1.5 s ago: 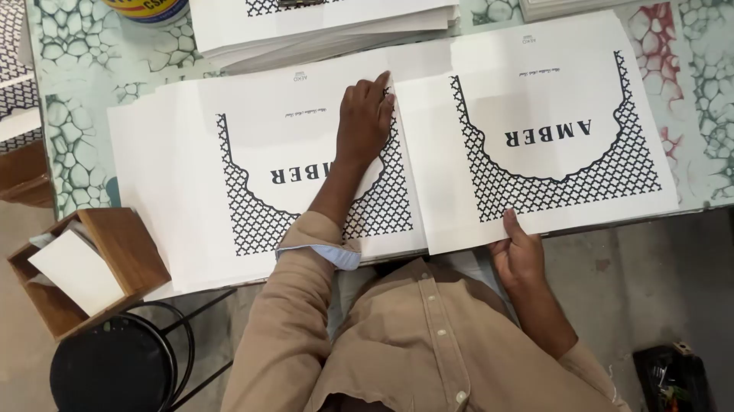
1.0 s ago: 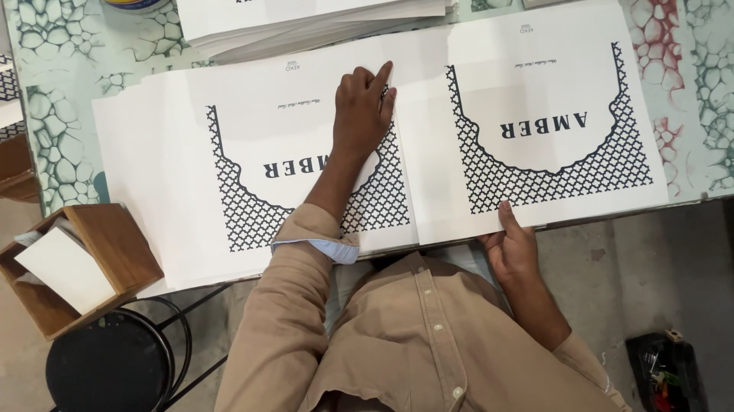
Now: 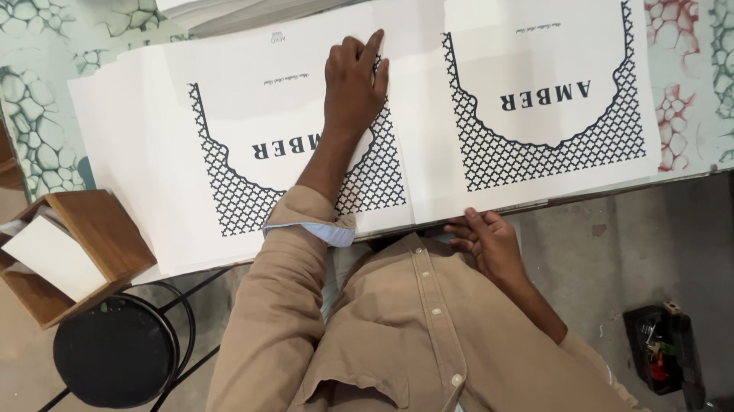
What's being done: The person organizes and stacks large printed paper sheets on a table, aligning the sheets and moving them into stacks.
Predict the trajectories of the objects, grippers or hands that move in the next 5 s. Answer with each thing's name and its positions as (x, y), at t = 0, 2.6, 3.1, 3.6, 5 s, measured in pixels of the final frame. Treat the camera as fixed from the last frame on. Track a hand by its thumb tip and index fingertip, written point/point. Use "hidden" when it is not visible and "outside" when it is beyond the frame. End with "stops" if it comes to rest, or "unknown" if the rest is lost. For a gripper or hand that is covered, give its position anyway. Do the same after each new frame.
white AMBER printed sheet: (530, 94) (547, 118) stops
right hand: (475, 210)/(464, 213) (426, 226)/(422, 216) (421, 225)/(417, 216) (423, 254)/(424, 233) (419, 235)/(423, 210)

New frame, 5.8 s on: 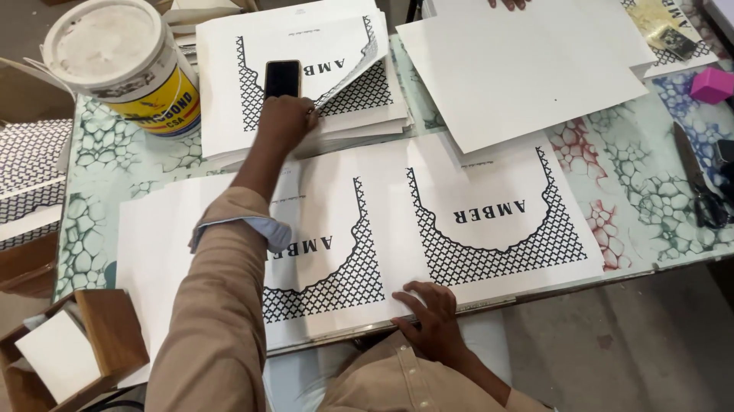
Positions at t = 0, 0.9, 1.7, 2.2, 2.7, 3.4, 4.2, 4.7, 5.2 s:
white AMBER printed sheet: (307, 71) (138, 167) (287, 247) stops
white AMBER printed sheet: (522, 63) (522, 63) (522, 63) (505, 110) (540, 167) (475, 206) (468, 213) stops
left hand: (319, 118)/(308, 117) (155, 245)/(136, 232) (336, 317)/(325, 292) (374, 202)/(370, 188) (367, 203)/(362, 182) (361, 200)/(359, 178) (363, 202)/(360, 180) stops
right hand: (397, 320)/(398, 296) (392, 325)/(395, 295) (394, 291)/(399, 258) (517, 133)/(503, 121) (572, 238)/(579, 231) (497, 274)/(499, 262) (494, 276)/(492, 265) (445, 317)/(438, 318) (439, 317)/(433, 322)

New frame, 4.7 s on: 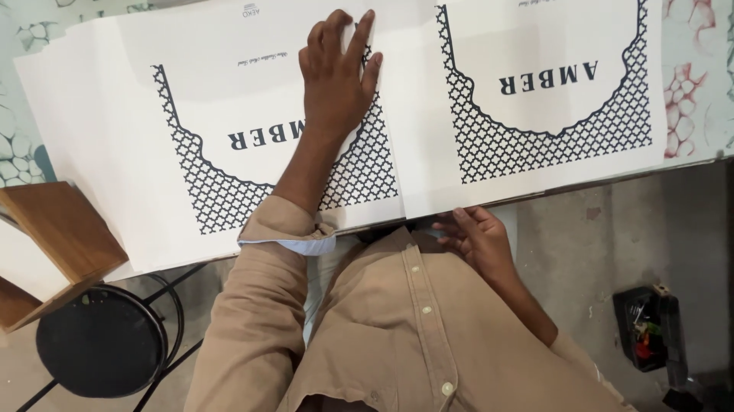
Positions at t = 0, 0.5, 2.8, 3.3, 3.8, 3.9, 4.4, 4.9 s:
right hand: (465, 210)/(457, 208) (459, 209)/(450, 213) (412, 216)/(406, 196) (412, 216)/(405, 196) (409, 218)/(405, 194) (407, 221)/(405, 194) (408, 196)/(413, 188) (424, 187)/(429, 179)

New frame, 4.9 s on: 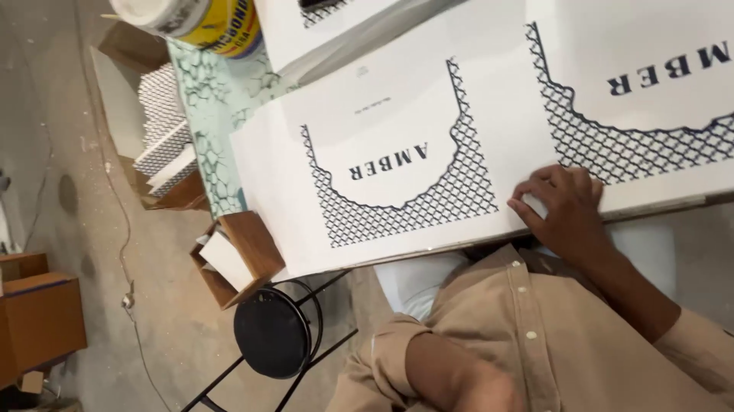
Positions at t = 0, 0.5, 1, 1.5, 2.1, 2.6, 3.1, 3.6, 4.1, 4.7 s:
white AMBER printed sheet: (333, 23) (333, 23) (333, 23) (333, 23) outside outside (396, 195) (386, 184) (384, 178) (384, 178)
left hand: (411, 232)/(411, 218) (392, 234)/(391, 223) (481, 156)/(483, 135) (498, 63)/(494, 26) (378, 4)/outside (186, 7)/(182, 8) (414, 286)/(434, 256) (425, 287)/(414, 252) (428, 274)/(411, 248) (448, 115)/(449, 90)
right hand: (513, 208)/(519, 201) (521, 206)/(527, 199) (518, 203)/(525, 196) (511, 205)/(518, 196) (509, 222)/(515, 215) (514, 221)/(518, 212) (532, 203)/(522, 181) (516, 198)/(534, 154) outside outside

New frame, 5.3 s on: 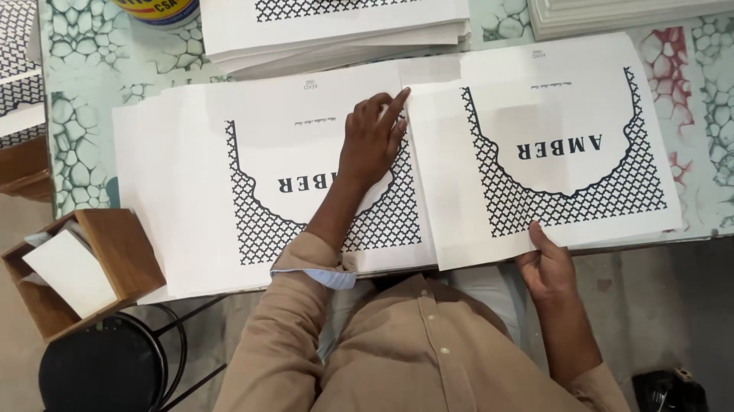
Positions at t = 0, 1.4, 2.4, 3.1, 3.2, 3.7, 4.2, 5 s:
left hand: (402, 124)/(403, 91) (412, 132)/(410, 94) (417, 133)/(408, 96) (417, 137)/(412, 94) (417, 138)/(411, 95) (416, 137)/(411, 97) (416, 134)/(411, 96) (408, 102)/(401, 67)
right hand: (536, 226)/(535, 213) (475, 256)/(466, 257) (464, 256)/(462, 269) (437, 263)/(436, 242) (437, 261)/(435, 242) (437, 261)/(434, 245) (436, 260)/(434, 245) (433, 257)/(436, 239)

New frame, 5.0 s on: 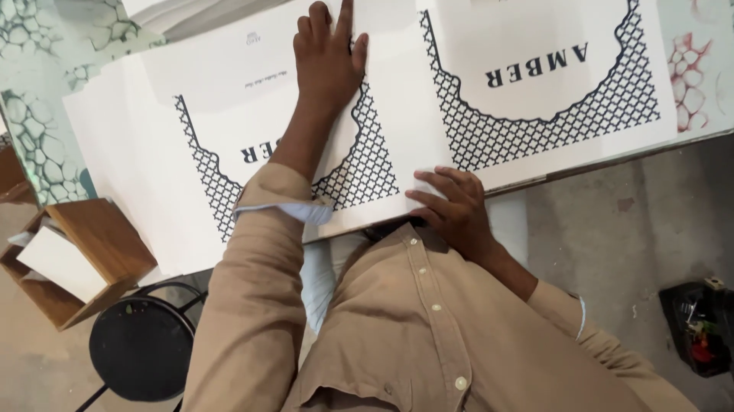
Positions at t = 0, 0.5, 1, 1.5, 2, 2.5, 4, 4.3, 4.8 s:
white AMBER printed sheet: hidden hidden hidden outside outside outside (275, 148) (268, 157) (268, 157)
left hand: (364, 43)/(347, 1) (411, 208)/(375, 152) unknown
right hand: (412, 211)/(412, 192) (415, 215)/(411, 181) (402, 194)/(418, 179) (399, 190)/(422, 184) (397, 193)/(422, 185) (398, 190)/(423, 183) (456, 136)/(469, 82) outside (664, 69)/(675, 51)

